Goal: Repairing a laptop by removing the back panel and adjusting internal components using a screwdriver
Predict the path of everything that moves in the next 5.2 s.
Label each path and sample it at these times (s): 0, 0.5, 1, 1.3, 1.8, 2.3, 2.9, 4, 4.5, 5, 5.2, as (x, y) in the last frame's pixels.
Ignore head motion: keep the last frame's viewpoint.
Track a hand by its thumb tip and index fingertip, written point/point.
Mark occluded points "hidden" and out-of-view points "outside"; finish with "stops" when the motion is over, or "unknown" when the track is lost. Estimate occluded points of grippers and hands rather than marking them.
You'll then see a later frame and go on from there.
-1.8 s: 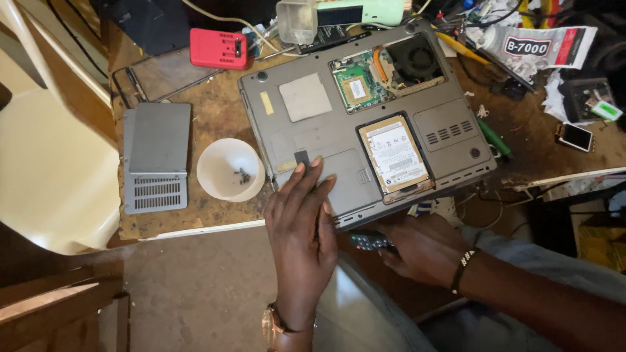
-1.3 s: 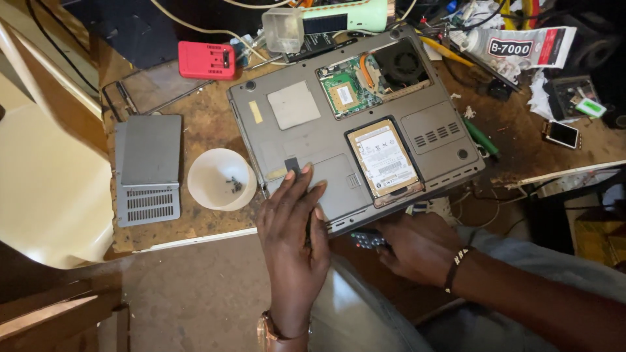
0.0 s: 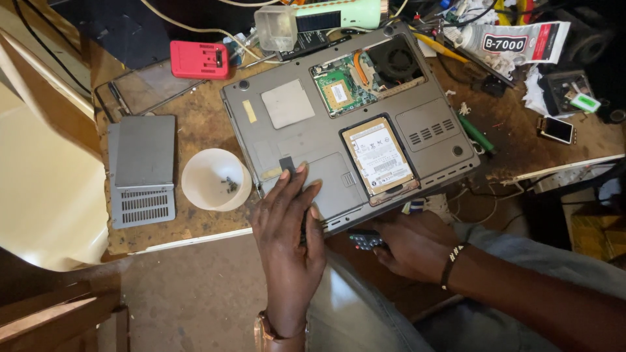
black remote control: (369, 240) (368, 238) (368, 235) (367, 236) (367, 238) (367, 237) (368, 237) (368, 240) (374, 229) stops
right hand: (377, 252)/(371, 232) (380, 252)/(376, 236) (375, 253)/(378, 231) (375, 250)/(375, 229) (375, 249)/(377, 232) (376, 250)/(381, 235) (375, 249)/(378, 234) (377, 250)/(371, 232) (382, 239)/(397, 234) stops

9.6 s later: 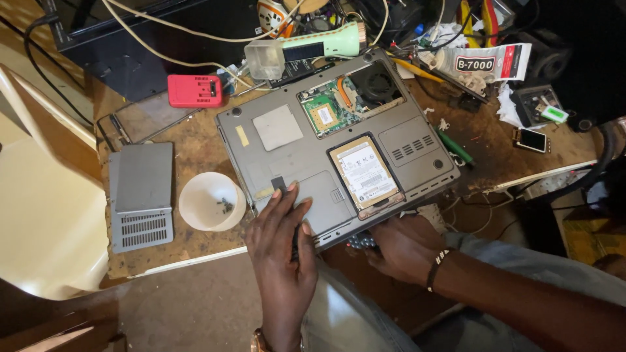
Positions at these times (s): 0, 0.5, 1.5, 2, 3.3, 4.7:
left hand: (302, 226)/(310, 202) (302, 226)/(312, 200) (363, 253)/(360, 209) (353, 248)/(349, 224) (347, 252)/(346, 231) (343, 249)/(350, 229)
right hand: (366, 254)/(378, 241) (369, 251)/(375, 244) (386, 247)/(382, 231) (398, 229)/(397, 219) (408, 227)/(405, 218) (412, 230)/(409, 222)

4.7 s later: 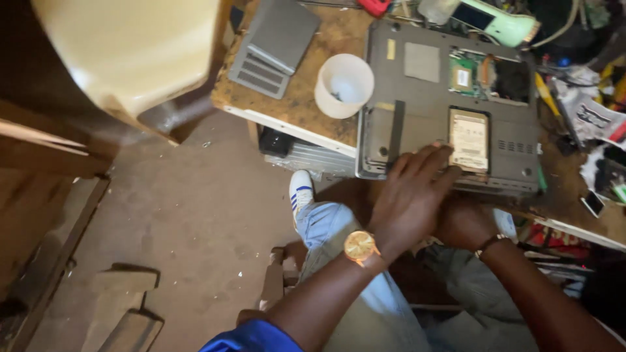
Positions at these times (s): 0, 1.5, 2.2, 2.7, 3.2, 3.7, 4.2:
left hand: (439, 187)/(459, 172) (458, 190)/(477, 168) (472, 186)/(490, 166) (475, 185)/(492, 166) (478, 187)/(493, 166) (470, 187)/(490, 167) (469, 188)/(489, 169)
right hand: (428, 231)/(429, 223) (412, 228)/(428, 245) (412, 236)/(423, 238) (412, 234)/(419, 230) (417, 234)/(422, 228) (412, 233)/(420, 230) (413, 232)/(420, 224)

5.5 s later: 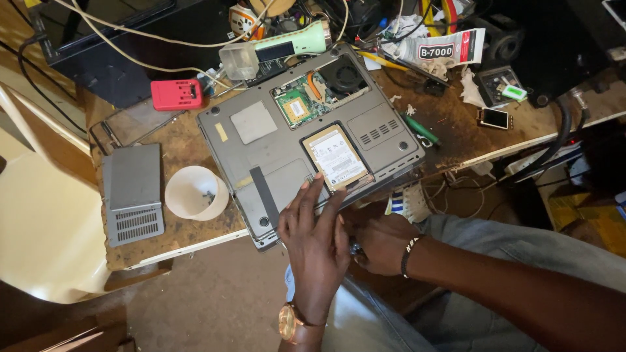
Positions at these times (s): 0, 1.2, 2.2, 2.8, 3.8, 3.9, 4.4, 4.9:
right hand: (357, 252)/(352, 233) (358, 250)/(355, 237) (355, 243)/(353, 226) (356, 243)/(356, 233) (359, 246)/(363, 238) (358, 245)/(361, 235) (354, 241)/(347, 221) (354, 240)/(348, 220)

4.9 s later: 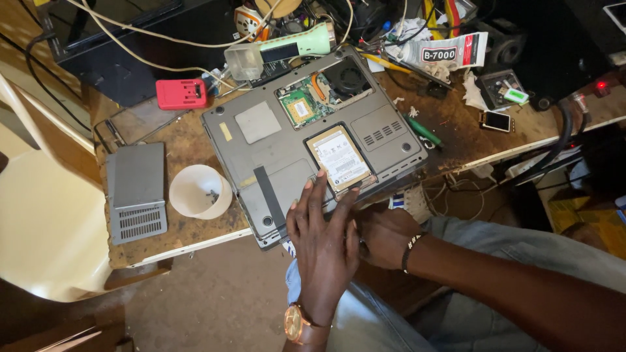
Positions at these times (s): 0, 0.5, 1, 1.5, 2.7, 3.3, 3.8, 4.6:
right hand: (355, 239)/(349, 219) (354, 242)/(350, 221) (355, 239)/(352, 224) (355, 240)/(357, 231) (356, 242)/(356, 229) (358, 242)/(356, 226) (352, 239)/(347, 225) (351, 240)/(346, 227)

